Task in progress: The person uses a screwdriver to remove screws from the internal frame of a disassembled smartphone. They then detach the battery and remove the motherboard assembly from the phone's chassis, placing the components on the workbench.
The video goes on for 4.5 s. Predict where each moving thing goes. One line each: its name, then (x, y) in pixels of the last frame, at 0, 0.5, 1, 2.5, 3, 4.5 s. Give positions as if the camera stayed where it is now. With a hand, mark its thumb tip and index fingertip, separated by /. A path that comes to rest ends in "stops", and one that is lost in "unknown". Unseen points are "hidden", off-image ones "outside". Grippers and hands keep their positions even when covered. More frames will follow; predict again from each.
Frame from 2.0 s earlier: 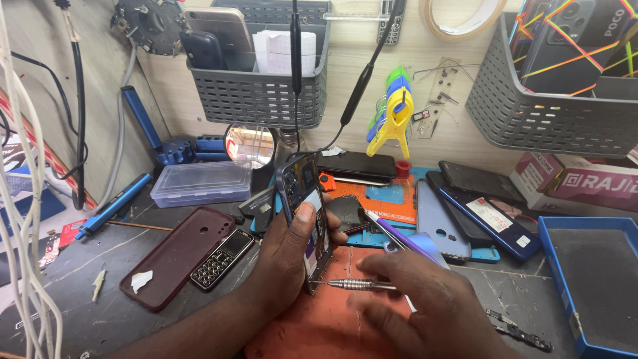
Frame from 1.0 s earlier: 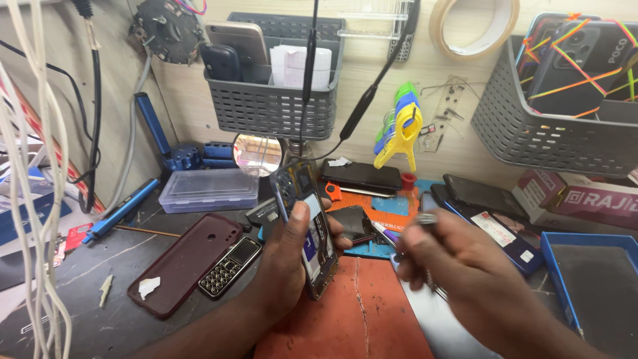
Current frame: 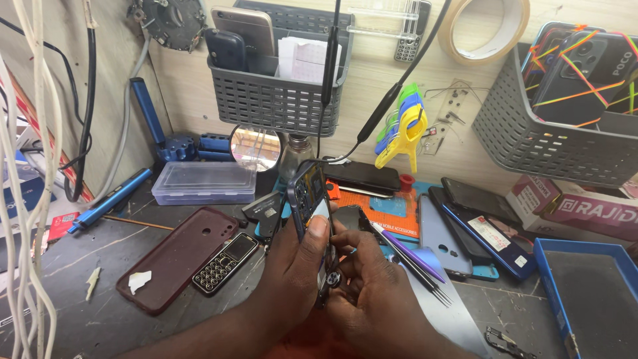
silver precision screwdriver: (337, 279) (358, 279) (351, 281) (353, 283) (347, 292) (354, 282)
left hand: (315, 222)/(336, 216) (306, 213)/(329, 205) (303, 211)/(328, 209) (311, 219)/(333, 209) (327, 227)/(345, 218) (310, 217)/(337, 210)
right hand: (331, 289)/(331, 237) (362, 295)/(351, 244) (362, 304)/(348, 285) (353, 297)/(352, 277) (339, 300)/(338, 249) (357, 287)/(353, 257)

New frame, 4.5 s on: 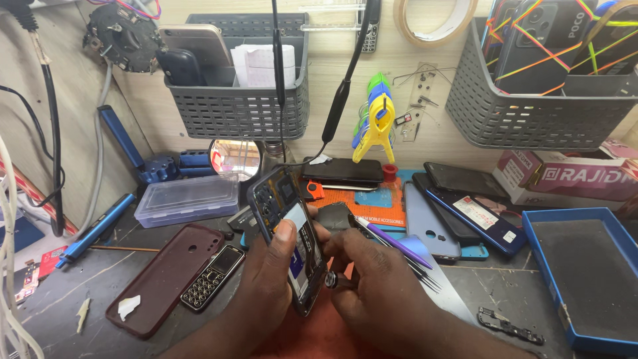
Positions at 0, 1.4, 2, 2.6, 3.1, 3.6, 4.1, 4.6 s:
disassembled smartphone: (291, 237) (301, 240) (295, 238) (275, 230) (285, 235) (296, 239) (275, 231) (292, 230)
silver precision screwdriver: (337, 281) (331, 294) (327, 299) (346, 300) (343, 281) (333, 281) (346, 303) (331, 319)
left hand: (282, 224)/(312, 213) (294, 234)/(322, 224) (288, 229)/(321, 222) (256, 209)/(299, 205) (265, 212)/(309, 210) (282, 227)/(316, 215) (264, 210)/(297, 208) (292, 223)/(315, 217)
right hand: (340, 286)/(333, 257) (332, 290)/(322, 243) (328, 276)/(319, 246) (347, 301)/(349, 298) (333, 284)/(327, 249) (324, 281)/(328, 242) (354, 309)/(355, 305) (318, 311)/(314, 292)

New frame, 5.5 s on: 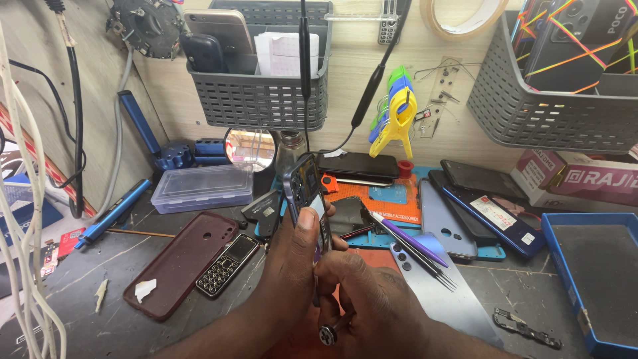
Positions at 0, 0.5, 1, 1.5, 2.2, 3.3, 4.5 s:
disassembled smartphone: (311, 217) (313, 217) (300, 223) (301, 220) (306, 223) (305, 224) (334, 273)
silver precision screwdriver: (336, 328) (336, 330) (360, 309) (338, 320) (331, 335) (382, 252) hidden
left hand: (300, 213)/(330, 213) (307, 215)/(331, 215) (284, 202)/(323, 209) (287, 199)/(327, 212) (285, 204)/(331, 216) (250, 179)/(341, 200) (338, 246)/(345, 228)
right hand: (324, 305)/(323, 277) (325, 302)/(326, 276) (360, 309)/(358, 299) (332, 313)/(324, 290) (323, 317)/(320, 290) (383, 260)/(383, 240) (360, 279)/(361, 267)

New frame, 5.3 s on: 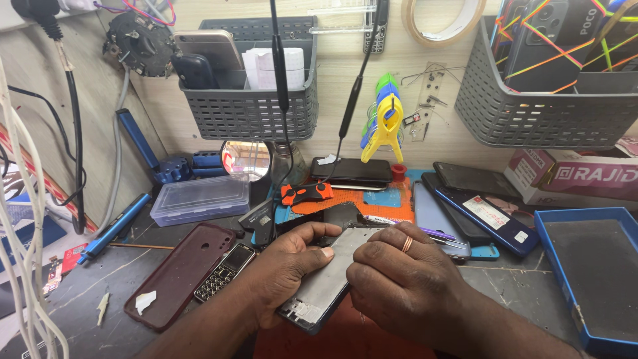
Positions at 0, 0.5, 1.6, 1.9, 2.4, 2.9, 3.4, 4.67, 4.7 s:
disassembled smartphone: (330, 277) (328, 279) (328, 214) (317, 207) (299, 224) (318, 248) (326, 253) (296, 234) (297, 233)
left hand: (332, 250)/(343, 233) (331, 249)/(343, 235) (296, 212)/(325, 238) (299, 212)/(311, 236) (276, 197)/(313, 199) (281, 202)/(341, 220) (290, 203)/(351, 229) (300, 207)/(300, 206) (303, 207)/(299, 205)
right hand: (352, 283)/(355, 277) (357, 293)/(353, 282) (368, 230)/(375, 216) (382, 218)/(366, 205) (346, 265)/(346, 245) (323, 338)/(323, 281) (324, 340)/(331, 292) (331, 282)/(318, 262) (333, 279)/(321, 263)

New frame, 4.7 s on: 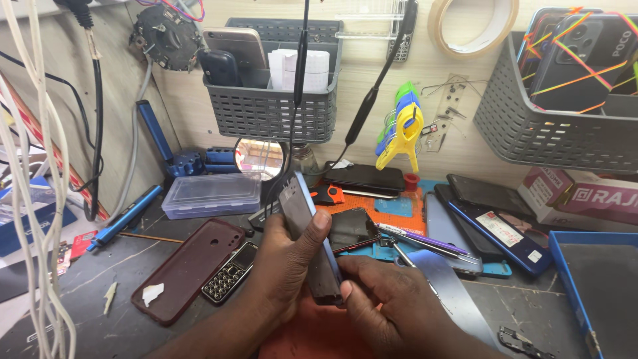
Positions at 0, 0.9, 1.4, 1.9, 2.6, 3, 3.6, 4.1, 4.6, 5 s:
disassembled smartphone: (311, 239) (319, 215) (353, 189) (345, 200) (349, 210) (349, 219) (352, 221) (357, 223) (368, 249) (369, 262)
left hand: (319, 214)/(312, 211) (312, 203)/(299, 188) (348, 176)/(330, 159) (329, 179)/(333, 170) (323, 186)/(339, 186) (327, 193)/(341, 193) (332, 194)/(351, 199) (339, 196)/(358, 199) (367, 199)/(397, 233) (384, 228)/(394, 248)
right hand: (346, 288)/(333, 271) (371, 243)/(353, 243) (404, 221)/(385, 216) (388, 235)/(374, 235) (391, 236)/(380, 243) (389, 245)/(379, 249) (391, 247)/(373, 247) (391, 259)/(390, 200) (398, 265)/(405, 248) (393, 270)/(408, 259)

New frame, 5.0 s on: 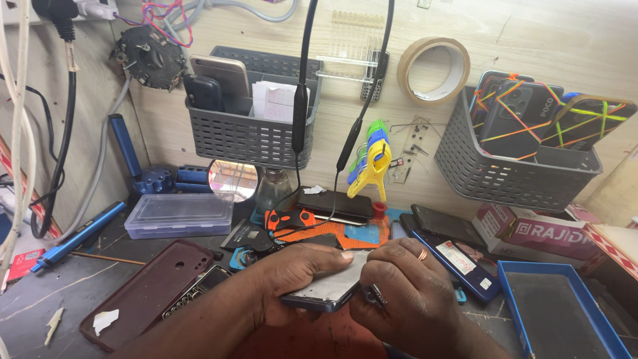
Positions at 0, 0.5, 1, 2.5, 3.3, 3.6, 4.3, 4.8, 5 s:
disassembled smartphone: (334, 282) (330, 287) (339, 259) (313, 281) (316, 278) (316, 278) (314, 291) (304, 298) (309, 277)
left hand: (349, 251)/(357, 270) (343, 257)/(360, 268) (333, 235)/(342, 204) (321, 236)/(349, 299) (322, 246)/(351, 285) (328, 250)/(356, 289) (323, 307)/(369, 275) (301, 324)/(355, 277) (321, 299)/(354, 252)
right hand: (355, 290)/(369, 280) (343, 303)/(364, 289) (376, 250)/(375, 220) (368, 264)/(379, 252) (366, 271)/(382, 255) (368, 269)/(385, 249) (365, 289)/(391, 270) (347, 305)/(375, 295) (355, 276)/(381, 260)

